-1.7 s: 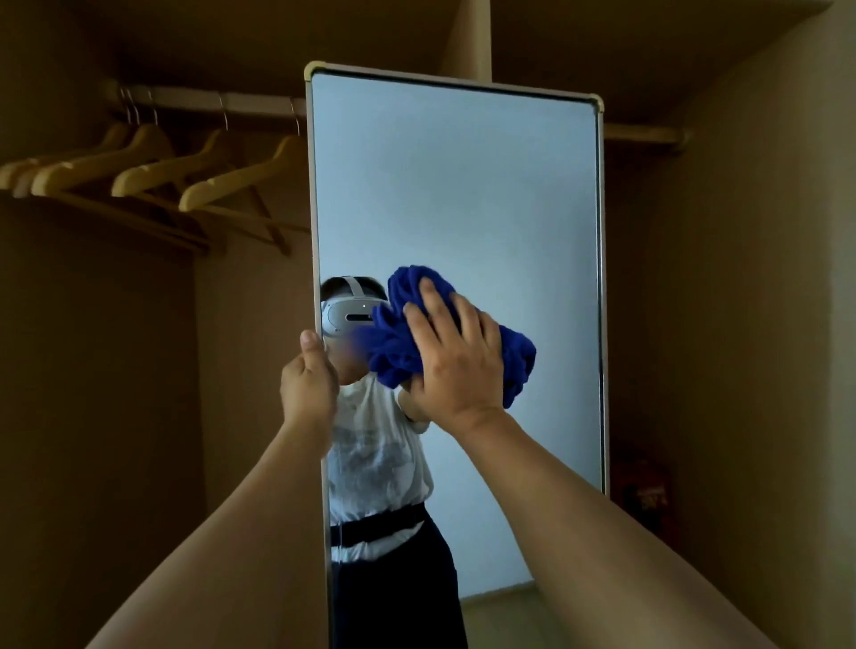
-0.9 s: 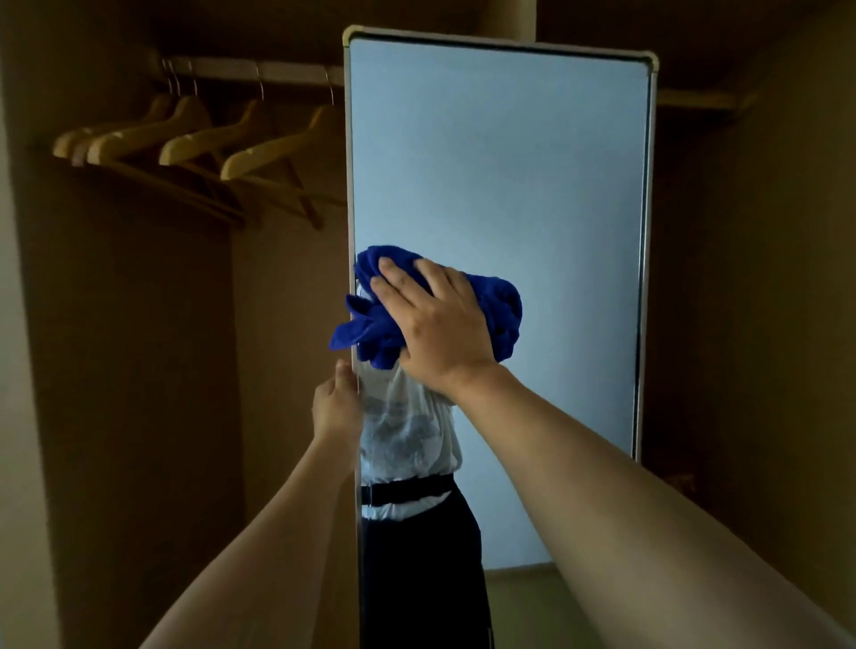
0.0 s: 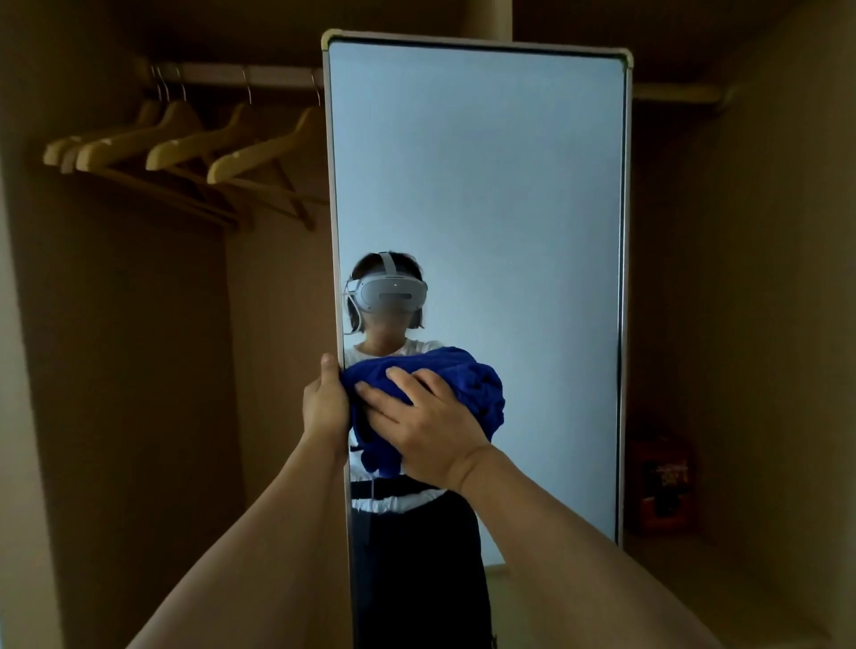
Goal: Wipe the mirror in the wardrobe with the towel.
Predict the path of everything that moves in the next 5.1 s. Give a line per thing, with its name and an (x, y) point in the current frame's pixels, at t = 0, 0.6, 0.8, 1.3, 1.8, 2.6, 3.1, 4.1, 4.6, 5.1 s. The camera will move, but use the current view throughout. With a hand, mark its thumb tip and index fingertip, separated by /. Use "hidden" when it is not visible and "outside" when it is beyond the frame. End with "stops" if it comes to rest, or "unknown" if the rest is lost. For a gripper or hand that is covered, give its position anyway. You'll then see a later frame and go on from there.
blue towel: (425, 404) (413, 276) (415, 341) (462, 347) (520, 356) (596, 295) (579, 404) (461, 452) (423, 348) (418, 450)
left hand: (324, 352)/(357, 373) (327, 358)/(352, 383) (341, 359)/(359, 361) (326, 348)/(359, 383) (322, 350)/(356, 384) (322, 349)/(355, 385) (325, 349)/(352, 385) (329, 366)/(355, 406) (335, 388)/(354, 394) (330, 389)/(356, 409)
right hand: (394, 439)/(375, 411) (379, 293)/(358, 247) (388, 368)/(372, 329) (441, 368)/(418, 331) (488, 377)/(493, 324) (578, 292)/(598, 242) (557, 417)/(580, 364) (438, 488)/(425, 432) (386, 390)/(381, 326) (389, 477)/(368, 440)

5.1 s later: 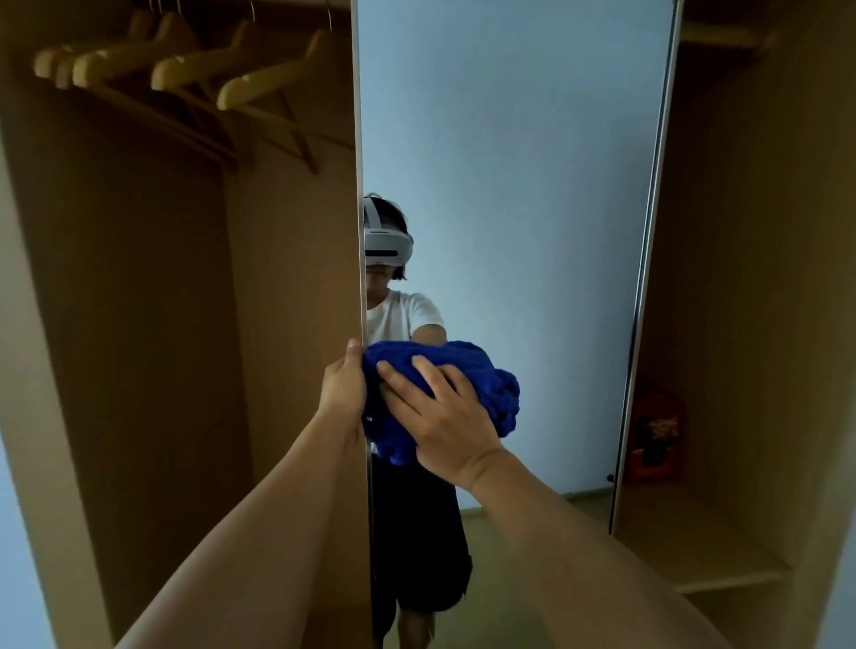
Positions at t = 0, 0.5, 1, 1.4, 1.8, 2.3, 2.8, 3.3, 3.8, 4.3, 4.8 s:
blue towel: (439, 396) (449, 335) (448, 435) (445, 426) (436, 452) (442, 504) (483, 454) (524, 418) (590, 416) (572, 468) (464, 468)
left hand: (349, 336)/(376, 356) (349, 370)/(368, 380) (346, 380)/(375, 389) (349, 396)/(377, 410) (348, 406)/(378, 422) (345, 415)/(371, 435) (345, 434)/(363, 443) (345, 435)/(372, 458) (343, 440)/(371, 465) (346, 453)/(362, 468) (352, 488)/(372, 495)
right hand: (410, 421)/(389, 386) (420, 360)/(404, 318) (418, 464)/(395, 436) (412, 451)/(391, 410) (396, 479)/(386, 437) (419, 534)/(393, 505) (457, 479)/(437, 442) (484, 445)/(481, 395) (570, 424)/(584, 371) (544, 479)/(563, 430) (434, 486)/(426, 441)

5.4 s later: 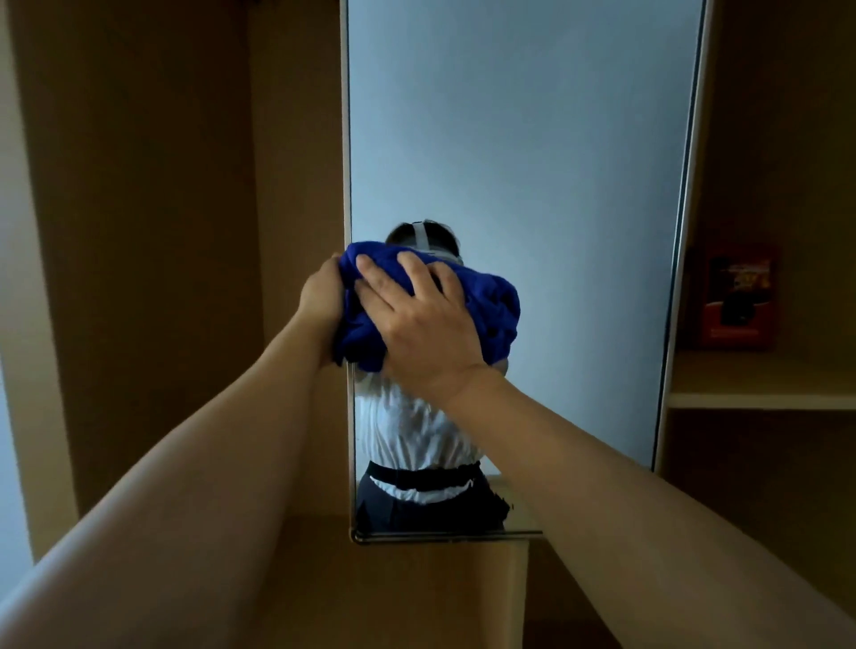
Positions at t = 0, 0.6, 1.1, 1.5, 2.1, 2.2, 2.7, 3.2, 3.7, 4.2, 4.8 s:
blue towel: (428, 302) (432, 435) (426, 449) (432, 518) (521, 390) (521, 383) (446, 522) (520, 401) (593, 347) (616, 434) (485, 522)
left hand: (341, 260)/(369, 271) (339, 325)/(352, 337) (336, 327)/(354, 348) (329, 327)/(355, 355) (330, 330)/(358, 361) (329, 330)/(360, 363) (328, 329)/(356, 357) stops
right hand: (368, 340)/(374, 286) (399, 460)/(377, 417) (381, 481)/(365, 429) (397, 558)/(380, 514) (472, 418)/(469, 365) (473, 403)/(474, 354) (414, 563)/(396, 524) (479, 422)/(468, 372) (567, 344)/(580, 286) (597, 434)/(612, 380) (445, 542)/(441, 493)

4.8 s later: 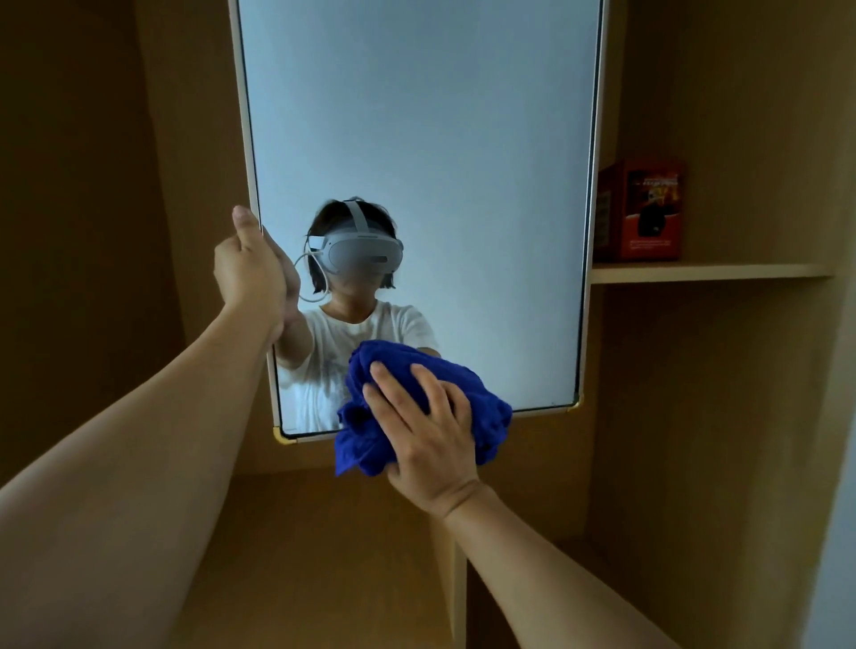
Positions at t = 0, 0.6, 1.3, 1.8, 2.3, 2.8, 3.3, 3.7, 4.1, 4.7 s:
blue towel: (421, 405) (486, 398) (484, 402) (368, 422) (434, 410) (350, 375) (362, 395) (378, 236) (368, 204) (440, 132)
left hand: (238, 207)/(266, 244) (235, 224)/(273, 267) (234, 224)/(273, 263) (242, 229)/(276, 267) (240, 227)/(273, 267) (245, 228)/(277, 282) (244, 228)/(283, 283) (241, 233)/(286, 274) (243, 232)/(291, 269) (237, 230)/(284, 282)
right hand: (381, 430)/(374, 381) (447, 420)/(451, 367) (445, 435)/(441, 378) (342, 456)/(314, 413) (390, 443)/(377, 392) (305, 408)/(286, 368) (330, 439)/(299, 396) (327, 264)/(318, 217) (316, 242)/(302, 173) (404, 144)/(394, 64)

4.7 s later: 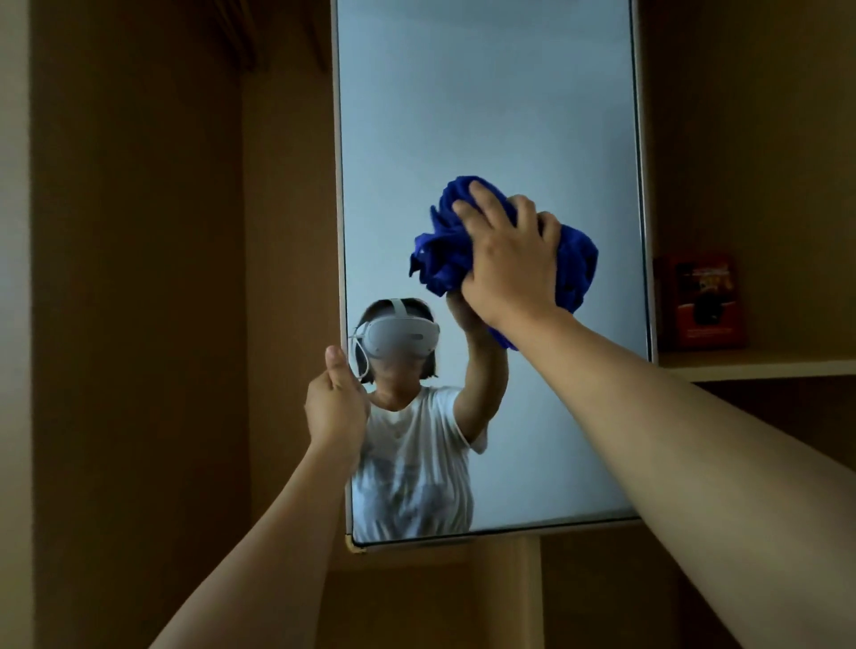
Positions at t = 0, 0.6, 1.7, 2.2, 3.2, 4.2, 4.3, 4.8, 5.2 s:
blue towel: (503, 254) (466, 482) (550, 539) (621, 529) (457, 472) (462, 491) (486, 488) (594, 476) (621, 437)
left hand: (325, 343)/(360, 386) (326, 343)/(358, 381) (325, 341)/(354, 376) (322, 340)/(353, 374) (325, 343)/(354, 377) (326, 343)/(352, 369) (329, 342)/(356, 375) stops
right hand: (471, 266)/(462, 204) (404, 546)/(408, 464) (515, 555)/(484, 515) (593, 548)/(558, 509) (419, 504)/(394, 458) (427, 522)/(405, 480) (448, 515)/(428, 469) (560, 488)/(570, 429) (592, 425)/(612, 380)

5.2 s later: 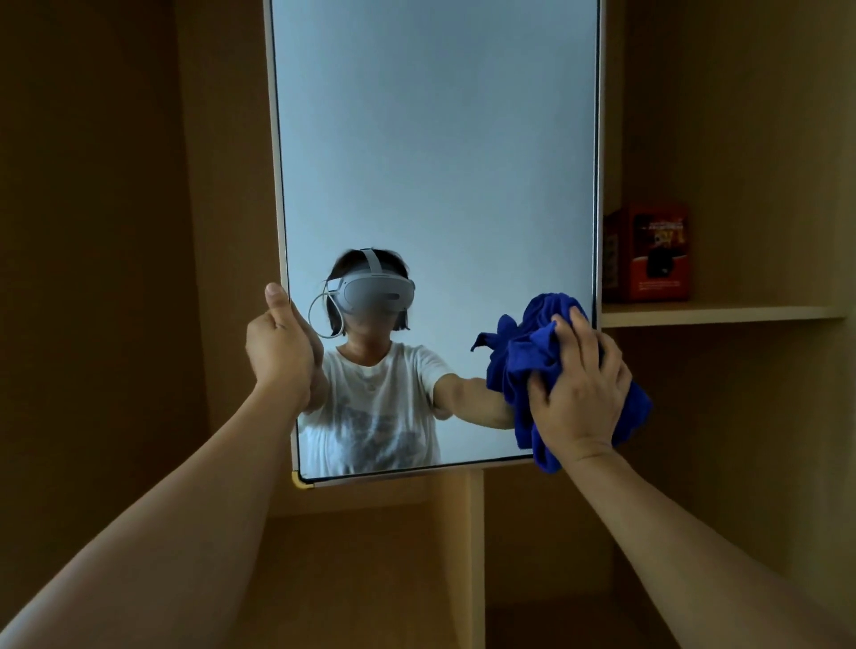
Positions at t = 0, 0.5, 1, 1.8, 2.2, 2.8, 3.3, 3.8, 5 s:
blue towel: (562, 377) (567, 298) (439, 333) (382, 330) (383, 310) (363, 216) (369, 2) outside outside
left hand: (264, 283)/(300, 324) (262, 285)/(300, 324) (263, 286)/(298, 322) (269, 283)/(311, 315) (281, 288)/(304, 306) (286, 236)/(309, 233) (271, 45)/(299, 71) outside outside
right hand: (536, 367)/(557, 324) (539, 276)/(571, 231) (397, 355)/(397, 299) (334, 348)/(331, 305) (340, 328)/(327, 280) (322, 235)/(308, 187) (324, 24)/outside outside outside

